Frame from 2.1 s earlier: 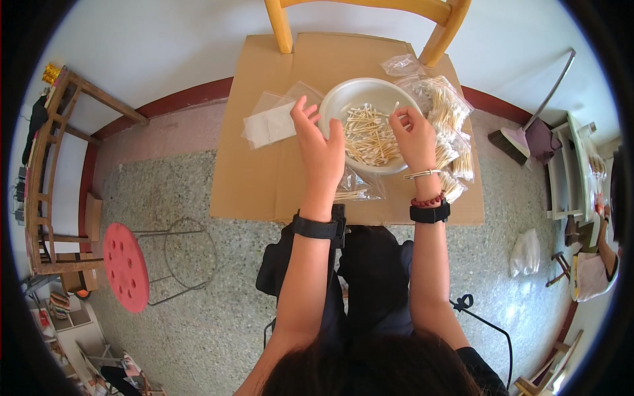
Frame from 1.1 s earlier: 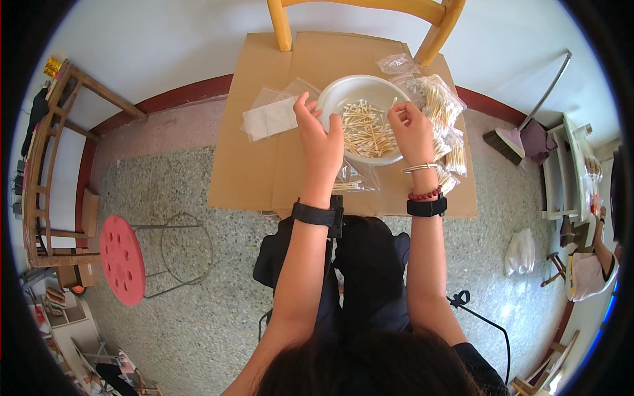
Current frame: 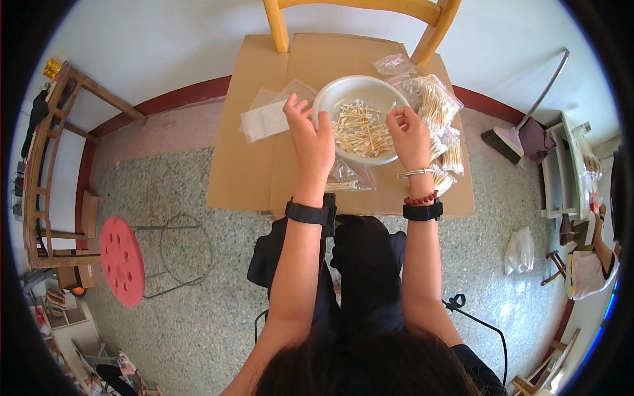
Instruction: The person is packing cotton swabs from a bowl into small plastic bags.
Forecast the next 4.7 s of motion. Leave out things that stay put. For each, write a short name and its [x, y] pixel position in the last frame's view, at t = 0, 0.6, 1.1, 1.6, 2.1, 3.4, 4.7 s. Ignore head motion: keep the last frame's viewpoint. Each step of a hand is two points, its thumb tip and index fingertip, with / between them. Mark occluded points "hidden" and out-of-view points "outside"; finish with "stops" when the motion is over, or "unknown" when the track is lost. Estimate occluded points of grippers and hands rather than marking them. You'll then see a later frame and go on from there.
single cotton swab: [391, 109] [368, 95] [355, 103] [352, 100] [365, 106] [395, 113] hidden
small clear zip bag with a few swabs: [350, 178] [350, 178] [350, 178] [350, 178] [350, 178] [350, 177] [367, 155]
left hand: [323, 112]/[295, 95] [363, 112]/[360, 96] [355, 114]/[356, 100] [360, 105]/[353, 95] [363, 110]/[358, 102] [363, 175]/[370, 170] [363, 144]/[360, 142]
right hand: [388, 116]/[391, 117] [365, 101]/[368, 101] [356, 110]/[355, 108] [364, 113]/[364, 100] [374, 107]/[384, 88] [409, 102]/[412, 89] [369, 139]/[370, 137]

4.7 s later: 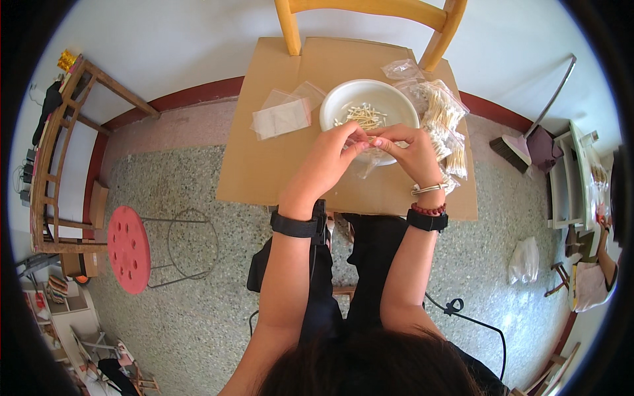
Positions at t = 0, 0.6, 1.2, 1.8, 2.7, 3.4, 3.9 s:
left hand: [367, 145]/[364, 143] [373, 140]/[371, 132] [379, 110]/[381, 93] [370, 105]/[367, 85] [377, 108]/[372, 88] [380, 107]/[374, 88] [368, 104]/[362, 84]
right hand: [372, 140]/[374, 138] [366, 140]/[375, 132] [310, 198]/[324, 181] [308, 174]/[321, 181] [314, 178]/[326, 187] [318, 180]/[335, 191] [321, 186]/[336, 177]

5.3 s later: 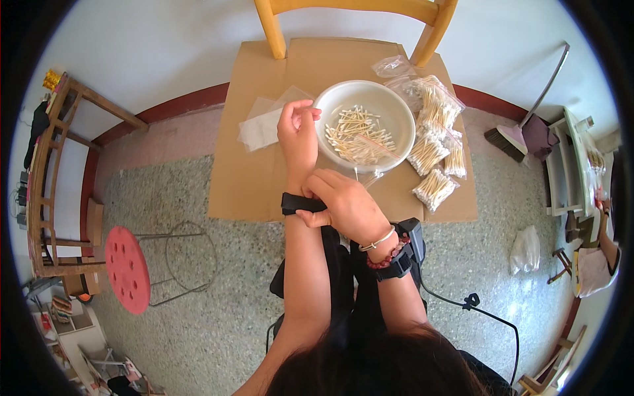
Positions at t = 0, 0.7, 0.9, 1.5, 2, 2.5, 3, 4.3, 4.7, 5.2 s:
left hand: [307, 109]/[311, 103] [305, 108]/[305, 100] [304, 107]/[302, 99] [295, 109]/[293, 100] [299, 108]/[300, 102] [294, 110]/[300, 106] [303, 109]/[310, 106] [317, 110]/[319, 103] [319, 111]/[320, 102] [314, 111]/[314, 100]
right hand: [300, 217]/[314, 195] [309, 195]/[317, 191] [314, 188]/[325, 188] [320, 177]/[333, 178] [319, 213]/[318, 191] [316, 213]/[316, 192] [314, 213]/[308, 193] [331, 206]/[317, 188] [331, 202]/[320, 188] [334, 211]/[317, 184]

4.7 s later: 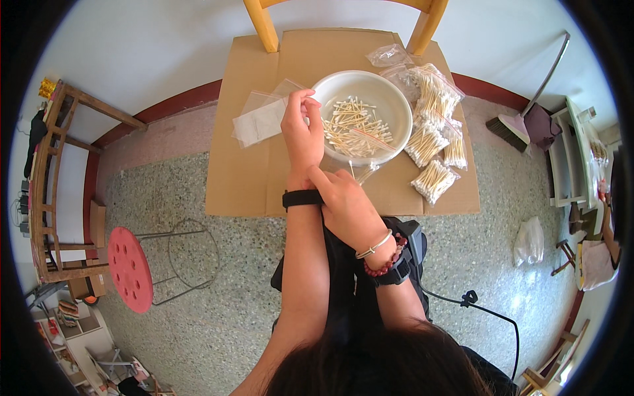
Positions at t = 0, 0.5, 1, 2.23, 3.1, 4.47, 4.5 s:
left hand: [312, 103]/[313, 94] [306, 103]/[307, 92] [297, 119]/[295, 113] [252, 236]/[258, 236] [292, 220]/[290, 217] [267, 260]/[271, 263] [269, 256]/[276, 257]
right hand: [326, 196]/[314, 183] [330, 205]/[311, 178] [331, 192]/[317, 170] [349, 200]/[344, 187] [344, 221]/[333, 195] [340, 205]/[332, 189] [339, 204]/[331, 189]

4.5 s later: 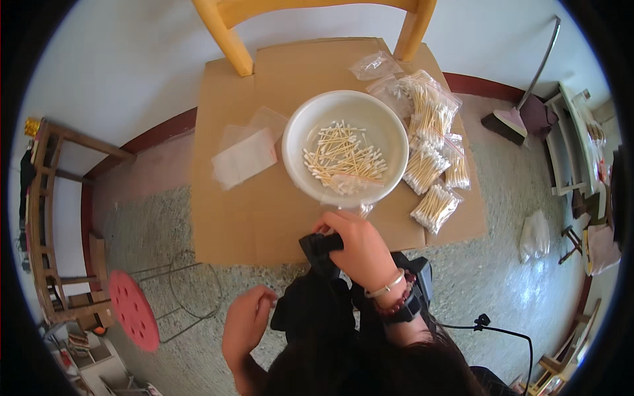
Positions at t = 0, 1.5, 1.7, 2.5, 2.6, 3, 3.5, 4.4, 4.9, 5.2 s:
left hand: [267, 301]/[274, 300] [313, 243]/[299, 208] [318, 235]/[297, 193] [331, 220]/[271, 171] [330, 215]/[264, 158] [324, 167]/[268, 117] [337, 130]/[339, 81] [322, 141]/[340, 124] [309, 135]/[310, 118] [295, 123]/[301, 115]
right hand: [332, 245]/[322, 232] [321, 249]/[318, 231] [328, 247]/[325, 226] [332, 261]/[321, 197] [326, 268]/[312, 200] [320, 266]/[318, 189] [326, 238]/[330, 188] [338, 246]/[344, 167] [319, 254]/[312, 221] [319, 249]/[316, 235]

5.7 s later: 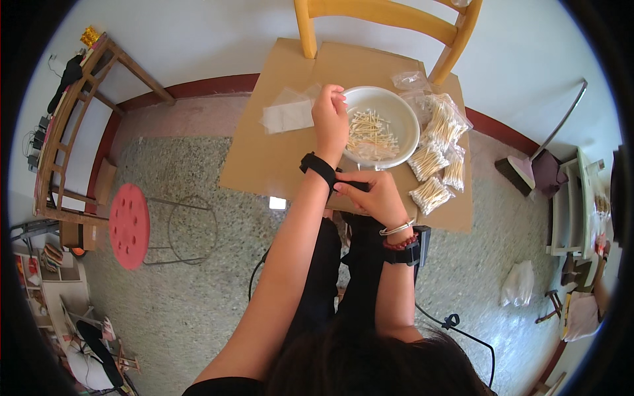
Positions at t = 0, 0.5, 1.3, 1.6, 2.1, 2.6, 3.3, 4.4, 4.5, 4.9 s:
left hand: [341, 101]/[345, 93] [349, 105]/[353, 96] [353, 112]/[359, 107] [354, 111]/[360, 106] [340, 105]/[347, 98] [347, 107]/[352, 97] [358, 109]/[366, 99] [307, 75]/[305, 67] [318, 75]/[319, 68] [353, 84]/[357, 82]
right hand: [337, 188]/[335, 180] [342, 187]/[340, 174] [342, 187]/[347, 162] [340, 181]/[346, 159] [341, 195]/[331, 180] [332, 185]/[332, 179] [321, 174]/[331, 160] [321, 185]/[347, 137] [321, 183]/[345, 138] [318, 180]/[342, 143]

